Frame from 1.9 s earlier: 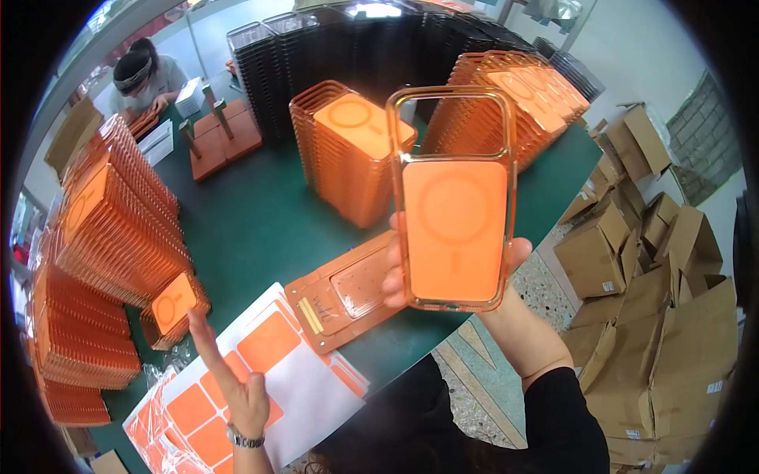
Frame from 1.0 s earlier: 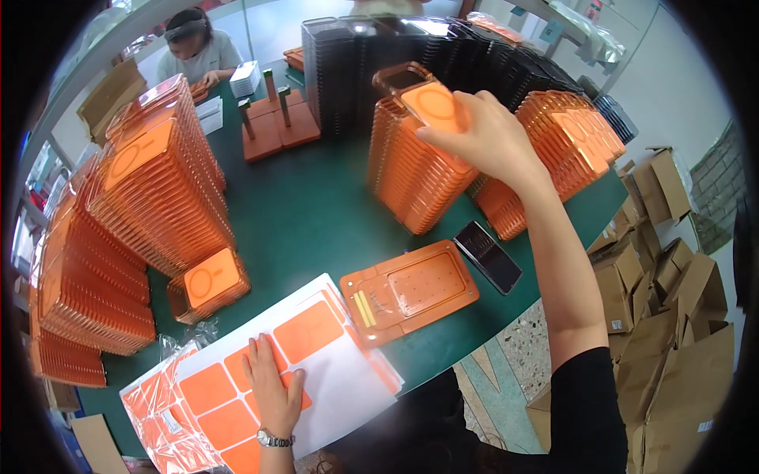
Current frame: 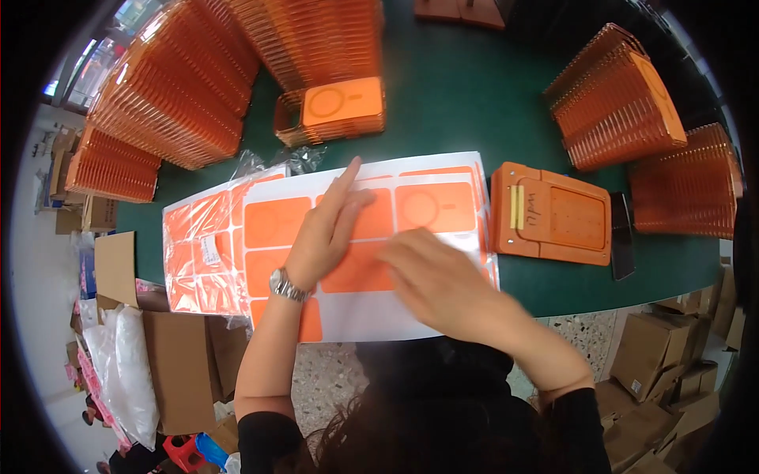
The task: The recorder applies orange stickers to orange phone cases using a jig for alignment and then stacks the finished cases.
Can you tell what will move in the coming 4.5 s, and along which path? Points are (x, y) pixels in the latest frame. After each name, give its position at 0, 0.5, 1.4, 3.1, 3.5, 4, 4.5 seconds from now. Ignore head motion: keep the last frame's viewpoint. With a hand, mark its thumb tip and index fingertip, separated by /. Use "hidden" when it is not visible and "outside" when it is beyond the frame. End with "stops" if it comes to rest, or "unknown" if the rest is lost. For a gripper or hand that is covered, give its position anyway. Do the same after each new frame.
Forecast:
clear orange phone case: (331, 103) (331, 103) (331, 103) (542, 209) (542, 211) (553, 211) (657, 159)
orange sticker: (356, 268) (336, 270) (565, 217) hidden hidden hidden hidden
white sticker backing sheet: (362, 263) (357, 261) (382, 264) stops
left hand: (356, 205)/(355, 161) (301, 178)/(340, 168) (275, 145)/(272, 129) (497, 235)/(494, 195) (497, 227)/(471, 163) (499, 234)/(506, 156) (555, 239)/(555, 106)
right hand: (397, 280)/(384, 260) (347, 254)/(347, 247) (570, 255)/(576, 244) (591, 196)/(579, 207) (589, 203)/(582, 207) (577, 250)/(598, 194) (640, 210)/(675, 144)

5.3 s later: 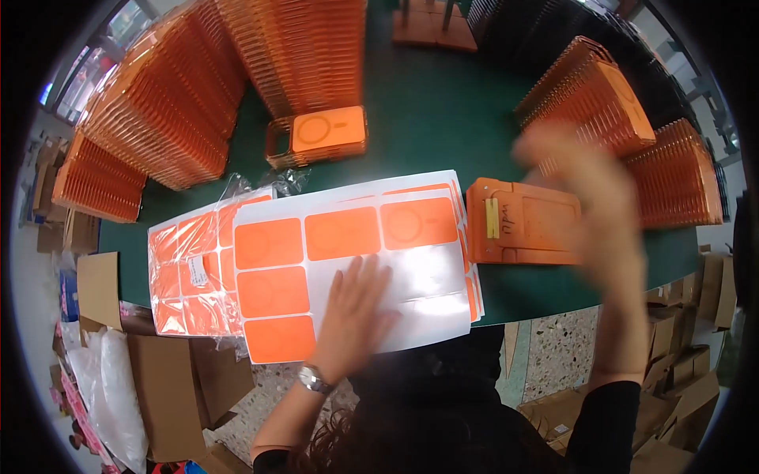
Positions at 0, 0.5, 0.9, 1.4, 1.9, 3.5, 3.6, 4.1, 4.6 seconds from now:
clear orange phone case: (317, 130) (317, 130) (317, 130) (317, 130) (317, 130) (530, 218) (531, 218) (521, 218) (535, 226)
orange sticker: (417, 223) (409, 242) (407, 240) (413, 237) (420, 177) hidden hidden hidden hidden
white sticker backing sheet: (352, 282) (344, 299) (346, 302) (345, 297) (353, 292) (375, 296) stops
left hand: (387, 311)/(383, 271) (412, 339)/(406, 304) (412, 331)/(405, 299) (421, 330)/(415, 297) (416, 336)/(416, 299) (486, 249)/(490, 231) (493, 251)/(504, 213) (483, 236)/(462, 179) (481, 258)/(497, 190)
right hand: (535, 194)/(532, 165) (409, 281)/(411, 266) (402, 283)/(407, 267) (410, 275)/(414, 265) (448, 169)/(454, 168) (589, 216)/(582, 212) (582, 214)/(572, 215) (562, 207)/(552, 221) (559, 259)/(570, 205)

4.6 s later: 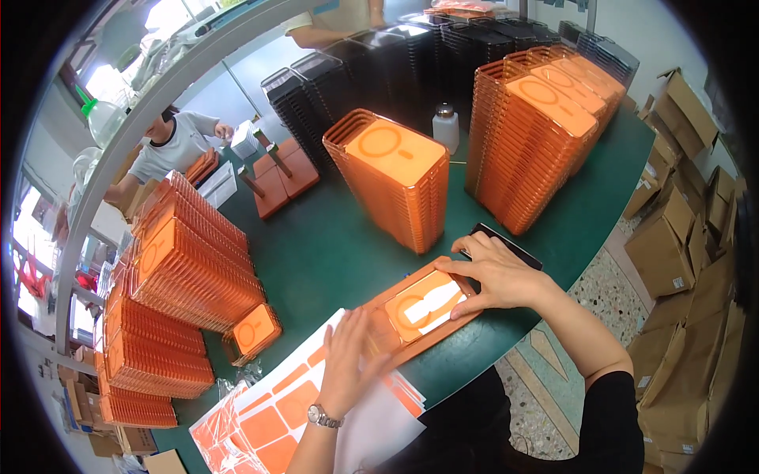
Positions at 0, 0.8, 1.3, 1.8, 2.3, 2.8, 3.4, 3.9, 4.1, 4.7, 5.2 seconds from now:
clear orange phone case: (417, 309) (372, 125) (382, 138) stops
clear orange phone case: (250, 332) (250, 332) (250, 332) (250, 332) (250, 332) (250, 332) (250, 327) (339, 322) (410, 301) stops
orange sticker: (299, 404) (299, 404) (299, 404) (305, 402) (303, 395) (373, 308) (412, 312) (425, 304) hidden hidden hidden
left hand: (393, 360)/(364, 310) (323, 356)/(267, 325) (326, 403)/(319, 388) (360, 441)/(348, 425) (361, 437)/(350, 425) (253, 400)/(246, 385) (233, 359)/(231, 353) (313, 367)/(313, 365) (386, 348)/(378, 335) (381, 353)/(335, 309) (365, 350)/(334, 318)
right hand: (458, 318)/(442, 263) (375, 159)/(414, 112) (360, 281)/(349, 250) (329, 409)/(322, 405) (321, 420)/(316, 414) (386, 278)/(385, 272) (415, 286)/(418, 280) (459, 250)/(462, 247) (460, 253)/(462, 253) (443, 258)/(450, 274) (437, 262)/(452, 274)

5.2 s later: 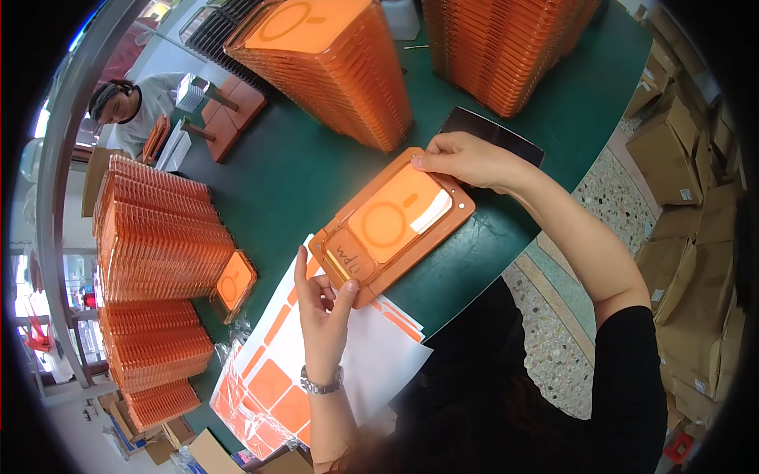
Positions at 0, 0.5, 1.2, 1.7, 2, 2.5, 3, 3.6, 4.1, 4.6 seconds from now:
clear orange phone case: (387, 220) (388, 220) outside outside (309, 4) hidden hidden hidden (304, 14) (304, 14)
orange sticker: (325, 433) (325, 433) (325, 433) (332, 424) (338, 421) (340, 419) (331, 426) (323, 428) (359, 346) (417, 200)
orange sticker: (293, 409) (293, 409) (293, 409) (304, 400) (309, 398) (306, 397) (303, 400) (297, 404) stops
white sticker backing sheet: (336, 365) (336, 365) (336, 365) (344, 343) (347, 342) (340, 353) (340, 357) (334, 363) (338, 353) (334, 352)
left hand: (343, 282)/(302, 251) (361, 282)/(300, 236) (300, 364)/(264, 340) (345, 439)/(357, 432) (358, 433)/(357, 421) (350, 433)/(350, 424) (369, 417)/(367, 415) (362, 418)/(359, 415) (365, 421)/(366, 415) (243, 392)/(245, 382)
right hand: (409, 161)/(431, 173) (446, 225)/(409, 159) (273, 46)/outside (291, 31)/outside (293, 45)/outside (324, 393)/(300, 386) (358, 416)/(346, 414) (355, 422)/(343, 421) (254, 393)/(247, 391) (435, 144)/(428, 152)

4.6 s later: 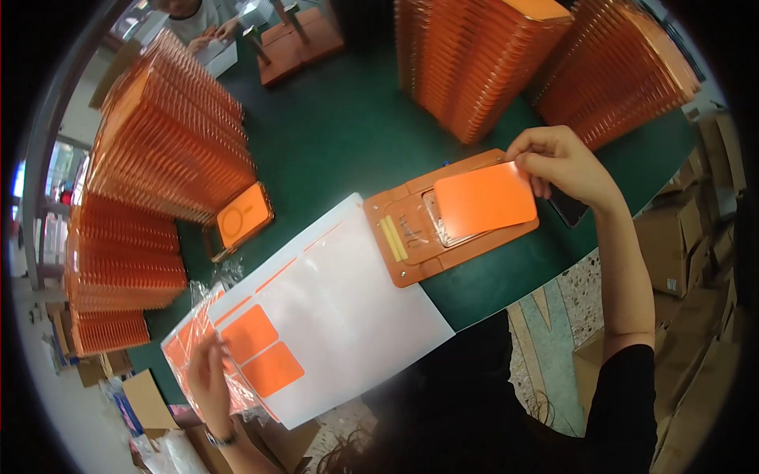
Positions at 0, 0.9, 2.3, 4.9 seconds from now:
clear orange phone case: (238, 220) (233, 224) (454, 207) hidden
orange sticker: (484, 199) (466, 209) hidden hidden
white sticker backing sheet: (338, 322) (338, 322) (338, 322) (319, 341)
left hand: (213, 348)/(217, 336) (208, 269)/(207, 262) (398, 267)/(354, 204) (287, 399)/(290, 391)
right hand: (521, 156)/(510, 161) (481, 177)/(475, 169) (497, 188)/(499, 155) (318, 382)/(292, 363)

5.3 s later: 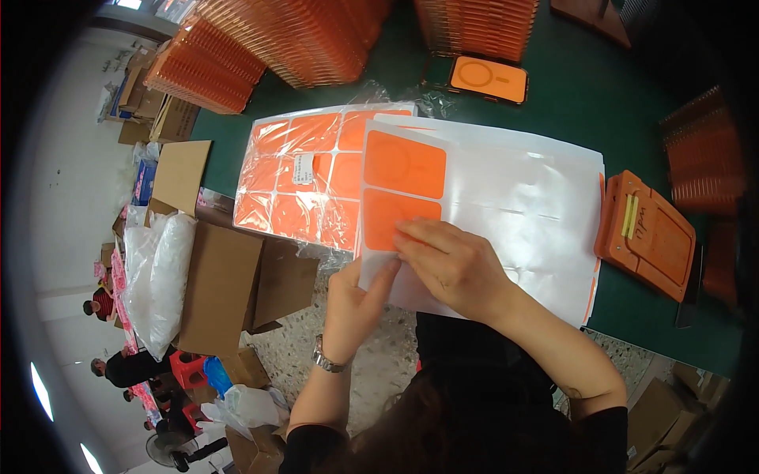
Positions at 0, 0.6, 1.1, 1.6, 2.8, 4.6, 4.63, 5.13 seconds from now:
clear orange phone case: (478, 76) (478, 76) (478, 76) (478, 76) (478, 76) (631, 232) stops
orange sticker: (397, 220) (396, 225) (394, 222) (386, 221) (685, 247) hidden hidden hidden
white sticker backing sheet: (480, 228) (476, 234) (477, 230) (468, 225) (527, 215) stops
left hand: (392, 264)/(395, 257) (392, 266)/(392, 256) (395, 277)/(390, 273) (372, 264)/(369, 251) (346, 108)/(340, 81) (609, 251)/(608, 241) (611, 248)/(609, 237) (609, 249)/(615, 209)
right hand: (414, 257)/(402, 240) (402, 256)/(398, 239) (396, 259)/(394, 240) (396, 261)/(385, 238) (679, 203)/(679, 203) (684, 239)/(669, 248) stops

